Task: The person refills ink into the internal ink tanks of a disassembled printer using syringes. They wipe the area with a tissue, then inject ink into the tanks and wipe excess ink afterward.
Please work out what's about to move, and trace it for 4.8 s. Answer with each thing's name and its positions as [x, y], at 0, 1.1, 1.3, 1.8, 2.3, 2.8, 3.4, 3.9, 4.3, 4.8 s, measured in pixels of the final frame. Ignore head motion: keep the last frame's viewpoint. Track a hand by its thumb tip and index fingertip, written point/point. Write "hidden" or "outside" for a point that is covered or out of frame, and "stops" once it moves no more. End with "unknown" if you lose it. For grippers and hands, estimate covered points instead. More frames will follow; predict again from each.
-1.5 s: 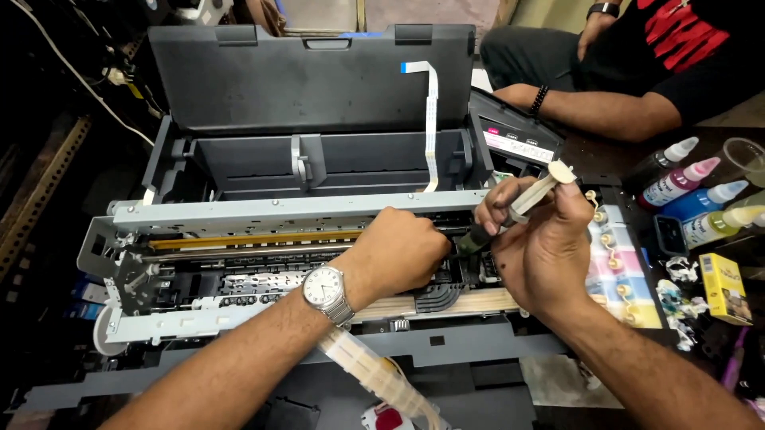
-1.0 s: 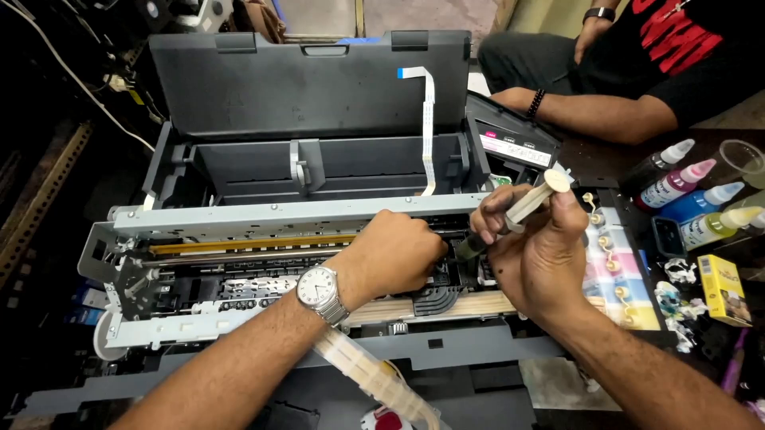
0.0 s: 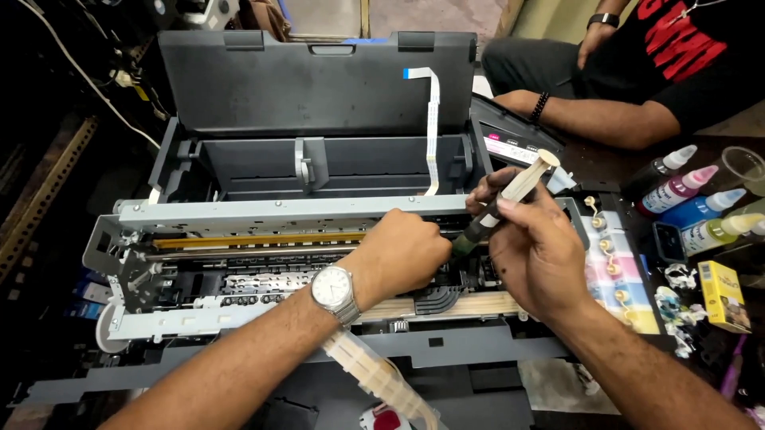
left hand: [426, 260]/[427, 258] [421, 265]/[423, 262] [414, 262]/[418, 261] [408, 260]/[409, 260] [417, 262]/[418, 262] [422, 260]/[420, 262] [427, 257]/[423, 262] [421, 263]/[417, 261] [420, 259]/[418, 258] [424, 254]/[424, 258]
right hand: [505, 204]/[498, 176] [519, 194]/[508, 165] [527, 188]/[514, 160] [511, 194]/[500, 167] [506, 199]/[494, 172] [500, 201]/[489, 175] [494, 203]/[486, 176] [493, 209]/[495, 175] [499, 207]/[514, 188] [495, 207]/[511, 190]

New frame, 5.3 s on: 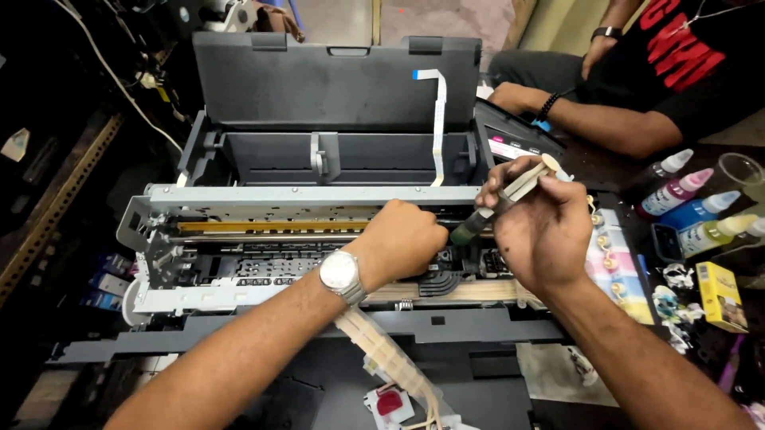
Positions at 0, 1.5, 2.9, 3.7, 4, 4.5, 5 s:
right hand: [547, 173]/[519, 167] [556, 181]/[502, 187] [564, 182]/[509, 205] [563, 173]/[503, 175] [523, 197]/[500, 172] [517, 203]/[499, 176] [517, 203]/[499, 174]

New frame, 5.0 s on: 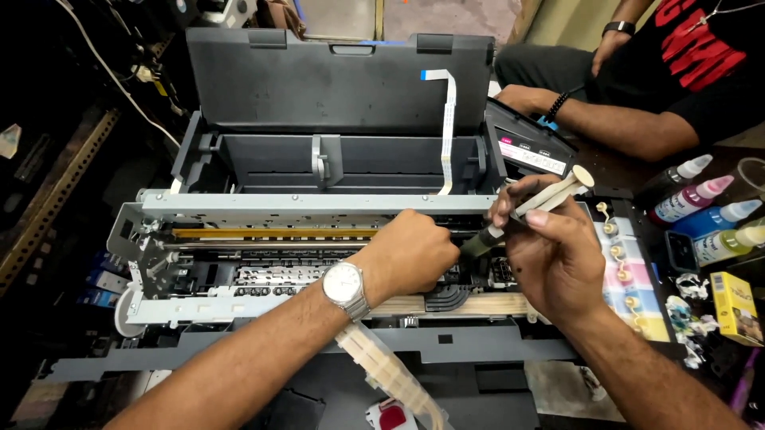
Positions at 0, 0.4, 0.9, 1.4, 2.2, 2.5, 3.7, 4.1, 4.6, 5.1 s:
large plastic syringe with cream plunger: [519, 216] [524, 216] [524, 215] [518, 217] [515, 216] [513, 217] [501, 206] [504, 212] [508, 214] [509, 217]
left hand: [430, 260]/[432, 262] [428, 266]/[433, 261] [410, 257]/[414, 259] [420, 255]/[420, 258] [428, 257]/[426, 261] [433, 255]/[431, 261] [424, 262]/[425, 255] [442, 264]/[422, 255] [448, 269]/[422, 258] [450, 270]/[420, 260]
right hand: [534, 220]/[515, 186] [545, 219]/[525, 182] [546, 216]/[529, 176] [536, 219]/[519, 179] [531, 219]/[512, 180] [530, 219]/[511, 180] [563, 162]/[508, 175] [574, 167]/[515, 191] [582, 173]/[522, 205] [586, 177]/[519, 213]

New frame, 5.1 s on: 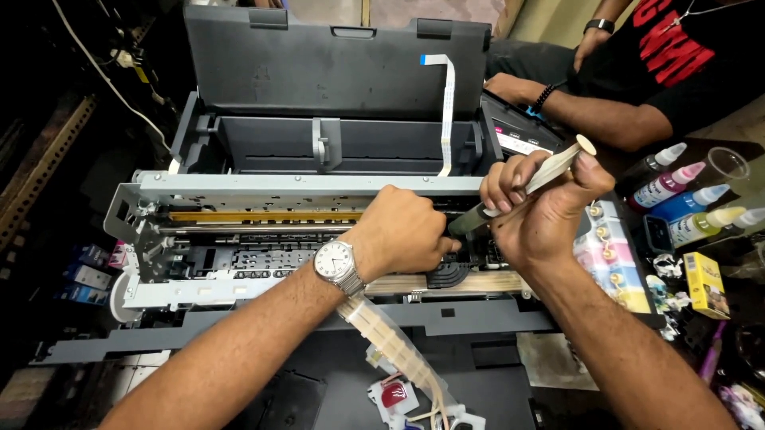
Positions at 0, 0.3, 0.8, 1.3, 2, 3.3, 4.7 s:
large plastic syringe with cream plunger: [513, 191] [515, 191] [518, 192] [521, 191] [516, 177] [571, 184] outside
left hand: [453, 247]/[422, 239] [451, 247]/[423, 238] [450, 248]/[425, 237] [450, 249]/[424, 238] [414, 241]/[420, 234] [438, 241]/[430, 231] [431, 182]/[412, 180]
right hand: [586, 151]/[522, 187] [590, 151]/[522, 190] [599, 157]/[523, 197] [605, 157]/[523, 195] [562, 147]/[514, 154] [558, 187]/[592, 147] outside

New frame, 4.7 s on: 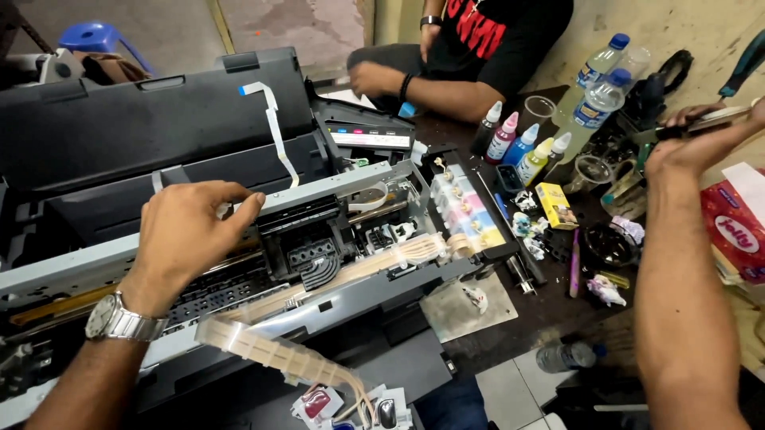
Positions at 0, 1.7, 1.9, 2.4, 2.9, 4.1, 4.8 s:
large plastic syringe with cream plunger: [705, 123] [677, 153] [671, 156] [600, 149] [479, 137] [363, 184] [372, 228]
crumpled white tissue: [227, 211] [238, 211] [237, 211] [256, 206] [301, 210] [294, 215] [298, 221]
left hand: [257, 196]/[249, 199] [267, 195]/[260, 202] [266, 194]/[260, 200] [241, 205]/[269, 146] [301, 222]/[306, 178] [291, 215]/[305, 201] [290, 217]/[303, 213]
right hand: [756, 111]/[705, 116] [704, 140]/[698, 139] [696, 140]/[697, 140] unknown

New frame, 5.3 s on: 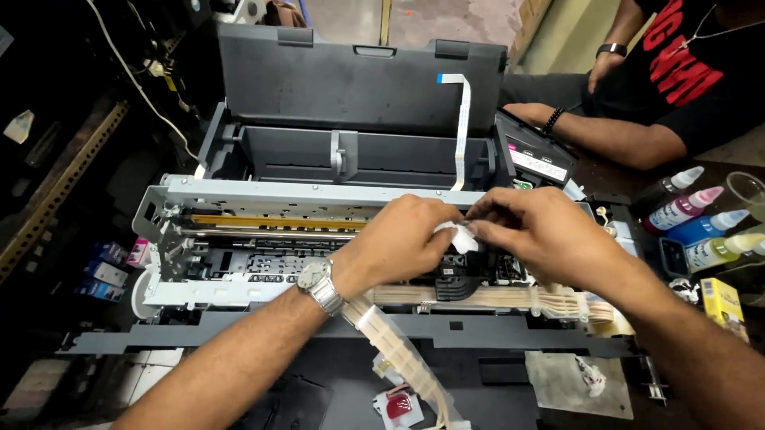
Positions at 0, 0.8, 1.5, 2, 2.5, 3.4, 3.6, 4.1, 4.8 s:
crumpled white tissue: [459, 235] [427, 195] [422, 183] [428, 183] [425, 177] [425, 184] stops
left hand: [449, 231]/[464, 221] [413, 191]/[445, 149] [409, 188]/[428, 145] [416, 186]/[426, 153] [416, 184]/[418, 166] [414, 191]/[421, 167] stops
right hand: [471, 229]/[468, 223] [452, 248]/[446, 238] [443, 259]/[440, 249] [437, 252]/[439, 250] [438, 253]/[441, 255] [434, 264]/[432, 255] [431, 261]/[434, 256] [440, 261]/[435, 254] [432, 261]/[432, 254]

